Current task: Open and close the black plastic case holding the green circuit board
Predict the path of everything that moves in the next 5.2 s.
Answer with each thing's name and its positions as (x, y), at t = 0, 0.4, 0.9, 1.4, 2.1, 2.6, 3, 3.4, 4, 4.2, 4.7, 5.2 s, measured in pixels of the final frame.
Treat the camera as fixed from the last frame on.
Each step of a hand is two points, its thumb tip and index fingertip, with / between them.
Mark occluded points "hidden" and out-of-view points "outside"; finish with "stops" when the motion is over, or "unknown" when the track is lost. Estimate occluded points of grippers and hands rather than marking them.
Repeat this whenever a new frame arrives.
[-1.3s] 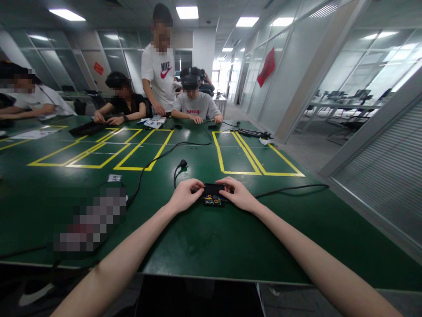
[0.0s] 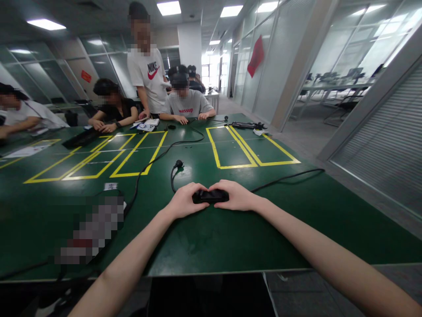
black plastic case lid: (210, 195) (209, 193) (212, 197) (212, 196) (214, 193) (214, 192) (254, 149) (274, 154) (274, 157) (277, 161) (277, 161) hidden
black plastic case base: (210, 200) (209, 198) (212, 202) (212, 201) (215, 197) (214, 197) (253, 153) (273, 157) (269, 166) stops
left hand: (206, 205)/(207, 194) (206, 201)/(207, 193) (212, 206)/(211, 198) (213, 205)/(208, 198) (214, 200)/(211, 192) (212, 200)/(213, 189) (207, 196)/(212, 184) (207, 200)/(211, 194) (207, 201)/(209, 198) stops
right hand: (215, 205)/(208, 194) (213, 202)/(209, 193) (213, 205)/(211, 201) (213, 204)/(212, 198) (215, 200)/(214, 194) (214, 200)/(217, 195) (252, 154)/(257, 154) (269, 158)/(275, 155) (276, 159)/(276, 160) (280, 161)/(279, 160) (265, 167)/(268, 163) (263, 167)/(267, 167)

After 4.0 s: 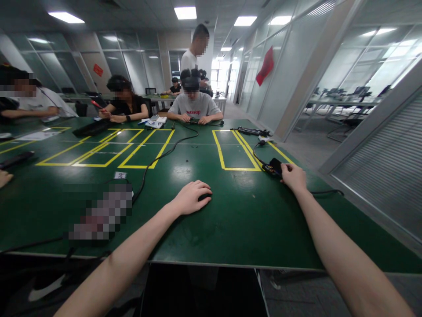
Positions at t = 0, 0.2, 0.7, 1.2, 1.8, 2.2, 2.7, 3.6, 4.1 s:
black plastic case lid: (277, 164) (280, 167) (280, 168) hidden hidden hidden (281, 170) (243, 179) (216, 186)
black plastic case base: (272, 172) (273, 173) (272, 171) (271, 171) (269, 172) (268, 172) (269, 172) (221, 210) (217, 204)
green circuit board with power cord: (272, 170) (273, 171) (273, 168) (270, 168) (269, 168) (274, 166) (275, 168) (218, 199) (218, 196)
left hand: (210, 199)/(212, 196) (210, 199)/(212, 197) (210, 199)/(212, 197) (210, 199)/(213, 197) (211, 199)/(212, 197) (211, 199)/(213, 197) (211, 199)/(213, 197) (216, 207)/(212, 200) (214, 210)/(216, 193)
right hand: (279, 166)/(279, 166) (283, 168)/(282, 167) (268, 173)/(271, 169) (266, 172)/(270, 172) (267, 173)/(270, 172) (271, 169)/(276, 166) (269, 171)/(275, 170) (218, 206)/(213, 196) (221, 197)/(236, 199)

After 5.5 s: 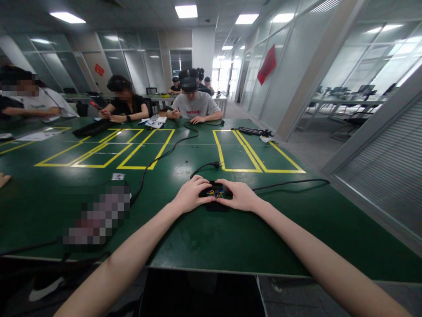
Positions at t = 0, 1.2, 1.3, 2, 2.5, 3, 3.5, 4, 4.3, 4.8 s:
green circuit board with power cord: (215, 194) (213, 193) (212, 193) (214, 196) (215, 198) (215, 204) (216, 205) (216, 202) (216, 202) (215, 199)
left hand: (215, 199)/(213, 188) (202, 193)/(206, 189) (202, 193)/(206, 189) (199, 197)/(200, 199) (199, 197)/(200, 200) (200, 205)/(200, 209) (200, 205)/(200, 209) (201, 203)/(205, 205) (202, 202)/(203, 209) (203, 199)/(203, 206)
right hand: (216, 199)/(215, 187) (215, 195)/(214, 187) (218, 193)/(217, 186) (231, 197)/(237, 205) (234, 199)/(241, 208) (233, 206)/(244, 213) (230, 209)/(228, 209) (228, 202)/(225, 204) (227, 210)/(227, 209) (226, 206)/(227, 206)

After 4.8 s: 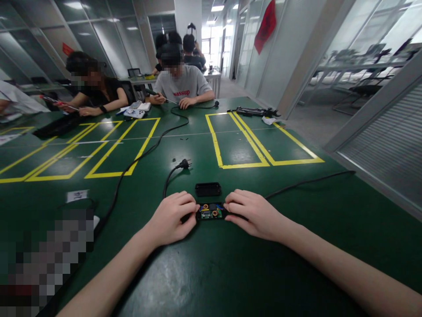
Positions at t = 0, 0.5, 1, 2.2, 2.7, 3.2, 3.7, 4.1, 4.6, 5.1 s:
black plastic case lid: (208, 188) (207, 191) (210, 200) (204, 208) (204, 210) (214, 216) (216, 222) (218, 226) (218, 219) (217, 216)
black plastic case base: (212, 215) (212, 217) (212, 217) (205, 213) (205, 216) (214, 223) (216, 229) (217, 233) (218, 225) (217, 221)
left hand: (195, 212)/(196, 219) (205, 223)/(205, 197) (205, 223)/(206, 210) (206, 219)/(210, 201) (207, 220)/(208, 204) (210, 225)/(212, 212) (217, 234)/(211, 224) (218, 238)/(213, 223) (219, 231)/(214, 214) (217, 224)/(214, 209)
right hand: (226, 217)/(227, 216) (222, 214)/(212, 198) (227, 214)/(216, 210) (221, 214)/(212, 210) (221, 220)/(209, 209) (218, 228)/(211, 210) (217, 235)/(216, 222) (218, 238)/(216, 221) (220, 227)/(215, 214) (219, 223)/(213, 210)

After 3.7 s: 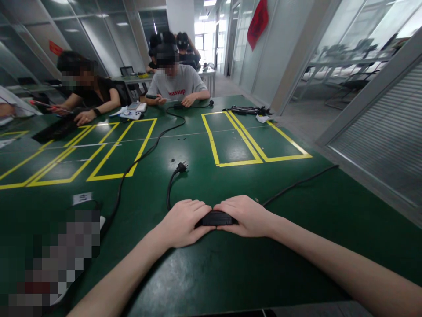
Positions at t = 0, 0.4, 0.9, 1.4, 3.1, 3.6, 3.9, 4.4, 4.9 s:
black plastic case lid: (215, 217) (216, 220) (216, 214) (216, 212) (297, 158) (300, 160) (300, 161) (297, 159) (206, 200)
black plastic case base: (215, 223) (216, 226) (217, 219) (216, 216) (288, 164) stops
left hand: (216, 228)/(210, 219) (217, 231)/(212, 218) (218, 224)/(213, 209) (216, 218)/(213, 205) unknown
right hand: (216, 228)/(214, 217) (217, 231)/(214, 216) (219, 221)/(213, 210) (217, 217)/(212, 206) (299, 153)/(296, 158) (305, 151)/(299, 149) (287, 159)/(296, 147) (287, 161)/(291, 160) (283, 163)/(290, 163)

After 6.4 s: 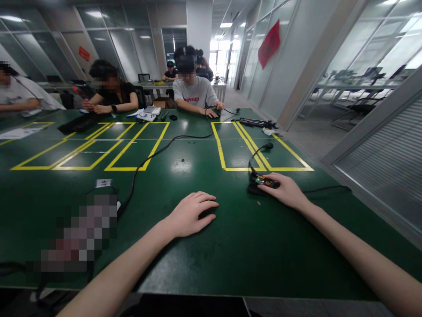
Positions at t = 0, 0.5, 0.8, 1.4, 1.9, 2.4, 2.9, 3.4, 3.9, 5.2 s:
black plastic case base: (258, 190) (219, 235) (219, 235) (219, 235) (219, 235) (213, 210) stops
green circuit board with power cord: (266, 181) (218, 216) (219, 218) (216, 207) (215, 212) (213, 205) stops
left hand: (214, 216)/(220, 208) (213, 224)/(208, 212) (207, 226)/(210, 214) (201, 207)/(202, 202) (198, 211)/(201, 208) (202, 211)/(204, 202) (201, 209)/(203, 204) (200, 205)/(204, 207) (201, 205)/(205, 209) (199, 197)/(203, 196)
right hand: (258, 185)/(259, 181) (222, 228)/(216, 209) (230, 225)/(226, 214) (230, 208)/(231, 211) (227, 209)/(227, 210) (225, 202)/(224, 204) (225, 205)/(224, 204) (227, 209)/(225, 208) (226, 208)/(224, 209) (226, 200)/(223, 198)

